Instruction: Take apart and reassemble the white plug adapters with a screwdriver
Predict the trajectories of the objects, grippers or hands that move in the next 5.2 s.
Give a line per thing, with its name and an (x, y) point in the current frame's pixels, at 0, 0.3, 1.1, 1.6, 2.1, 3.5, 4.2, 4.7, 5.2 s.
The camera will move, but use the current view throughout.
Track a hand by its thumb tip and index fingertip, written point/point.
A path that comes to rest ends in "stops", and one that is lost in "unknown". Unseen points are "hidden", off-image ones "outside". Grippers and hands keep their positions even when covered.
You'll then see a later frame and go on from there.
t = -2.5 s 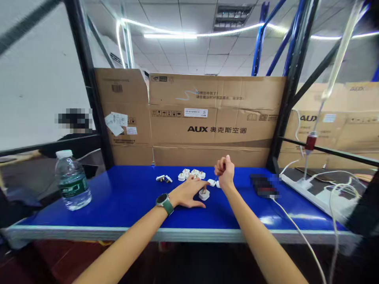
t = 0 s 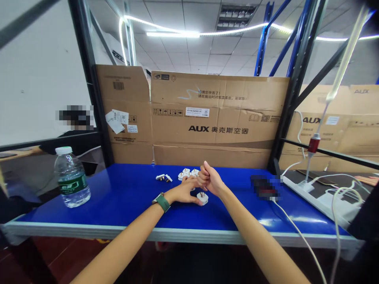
small screwdriver: (203, 189) (203, 187) (203, 178) (201, 179) (203, 177) hidden hidden hidden (227, 182)
white plug adapter: (203, 198) (202, 197) (201, 197) (201, 197) (201, 197) (201, 194) (193, 171) (190, 174) (181, 170)
left hand: (203, 205)/(206, 192) (203, 203)/(206, 192) (200, 205)/(202, 194) (201, 205)/(205, 193) (201, 206)/(205, 192) (203, 201)/(206, 190) (198, 175)/(196, 167) (198, 179)/(195, 169) (186, 171)/(184, 169)
right hand: (205, 161)/(208, 175) (203, 166)/(206, 176) (205, 164)/(200, 170) (200, 170)/(196, 167) (204, 166)/(202, 164) (211, 161)/(210, 163) (198, 172)/(199, 172) (195, 175)/(198, 173) (203, 175)/(201, 172)

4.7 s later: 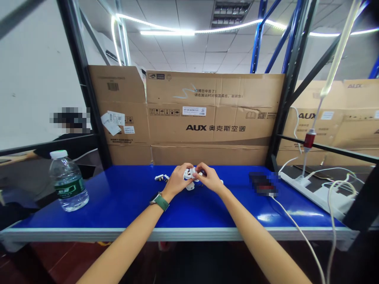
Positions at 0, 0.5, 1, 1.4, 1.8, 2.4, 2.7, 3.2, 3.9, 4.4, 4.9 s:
small screwdriver: hidden (226, 180) (231, 181) (225, 182) (217, 184) (202, 187) (200, 183) (200, 180) stops
white plug adapter: (188, 174) (179, 170) (172, 177) stops
white plug adapter: (190, 186) (190, 186) (190, 186) (190, 186) (191, 191) (200, 196) stops
white plug cover: (198, 174) (203, 173) (207, 184) (209, 187) stops
left hand: (197, 178)/(193, 168) (185, 171)/(182, 168) (175, 181)/(173, 179) (181, 182)/(189, 176) (192, 197)/(194, 189) (200, 203)/(201, 194) stops
right hand: (194, 175)/(197, 173) (201, 173)/(200, 171) (204, 190)/(207, 183) (205, 167)/(208, 172) (210, 159)/(215, 169) (203, 163)/(207, 175) (200, 167)/(199, 174) (201, 165)/(200, 170) (201, 165)/(199, 172) (202, 165)/(200, 171) (203, 163)/(202, 169)

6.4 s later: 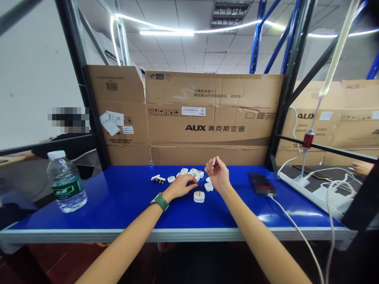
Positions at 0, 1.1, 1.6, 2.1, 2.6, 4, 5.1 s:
small screwdriver: (215, 165) hidden hidden hidden hidden hidden (201, 186)
white plug adapter: (199, 196) (199, 195) (188, 173) (185, 174) (179, 180) hidden (164, 186)
white plug adapter: (179, 176) (179, 176) hidden hidden hidden hidden (200, 196)
white plug cover: hidden hidden (192, 169) (201, 169) (199, 193) (212, 194) (212, 194)
left hand: (199, 185)/(197, 186) (200, 200)/(203, 192) (196, 176)/(191, 167) (192, 178)/(190, 170) (182, 183)/(180, 181) (192, 183)/(194, 178) (201, 204)/(204, 194)
right hand: (216, 156)/(214, 166) (208, 161)/(204, 165) (196, 171)/(194, 170) (199, 169)/(199, 168) (195, 204)/(196, 194) (215, 156)/(213, 163) (203, 164)/(206, 176)

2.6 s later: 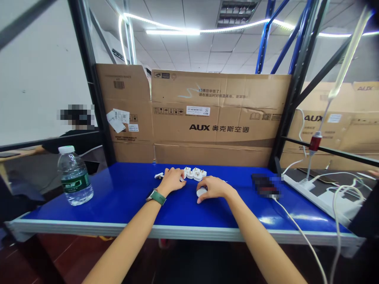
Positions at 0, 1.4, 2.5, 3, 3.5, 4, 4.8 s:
small screwdriver: hidden hidden (204, 185) (204, 186) (203, 184) (202, 182) (204, 177)
white plug adapter: (182, 178) hidden (167, 184) stops
white plug cover: (201, 192) (216, 193) stops
left hand: (185, 182)/(183, 179) (195, 182)/(197, 176) (203, 203)/(207, 194) stops
right hand: (197, 202)/(199, 193) (219, 156)/(217, 163) (206, 164)/(210, 175) (205, 163)/(207, 174) (205, 164)/(206, 172) (202, 168)/(199, 174) (206, 163)/(202, 169)

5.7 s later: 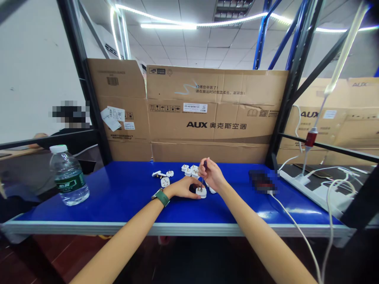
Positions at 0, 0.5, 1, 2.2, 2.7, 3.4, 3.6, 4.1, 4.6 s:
small screwdriver: (204, 173) (216, 162) (217, 161) hidden hidden (235, 178) (232, 175) (217, 180) (198, 187)
white plug adapter: (201, 192) (201, 194) (201, 194) (188, 171) (178, 176) hidden hidden hidden hidden
white plug adapter: (189, 173) (189, 173) (189, 173) (189, 173) (189, 173) (189, 173) (188, 173) (192, 190) (198, 196)
white plug cover: hidden hidden hidden (197, 168) (194, 195) (215, 189) stops
left hand: (200, 200)/(204, 191) (204, 183)/(203, 183) (201, 180)/(202, 182) (193, 173)/(193, 167) (181, 178)/(180, 176) (187, 175)/(189, 169) (187, 176)/(188, 170) (192, 199)/(195, 187) (197, 205)/(202, 193)
right hand: (207, 158)/(204, 165) (219, 153)/(216, 163) (219, 153)/(216, 163) (195, 172)/(197, 164) (191, 203)/(191, 194) (207, 189)/(208, 181) (203, 170)/(207, 173) (215, 155)/(218, 168) (201, 163)/(206, 174)

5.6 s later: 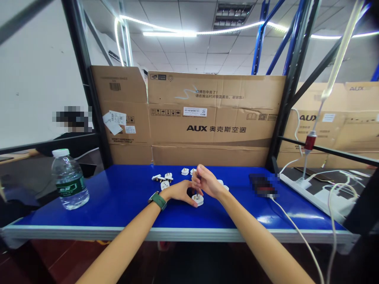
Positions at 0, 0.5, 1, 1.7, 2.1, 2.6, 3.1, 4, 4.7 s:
small screwdriver: (198, 191) (198, 181) (198, 181) (206, 177) (206, 176) hidden hidden hidden hidden
right hand: (199, 169)/(200, 174) (199, 169)/(196, 177) (200, 170)/(194, 174) (210, 160)/(208, 169) (212, 159)/(208, 170) (198, 199)/(197, 197) (200, 198)/(197, 197) (204, 189)/(200, 189) (206, 180)/(204, 181)

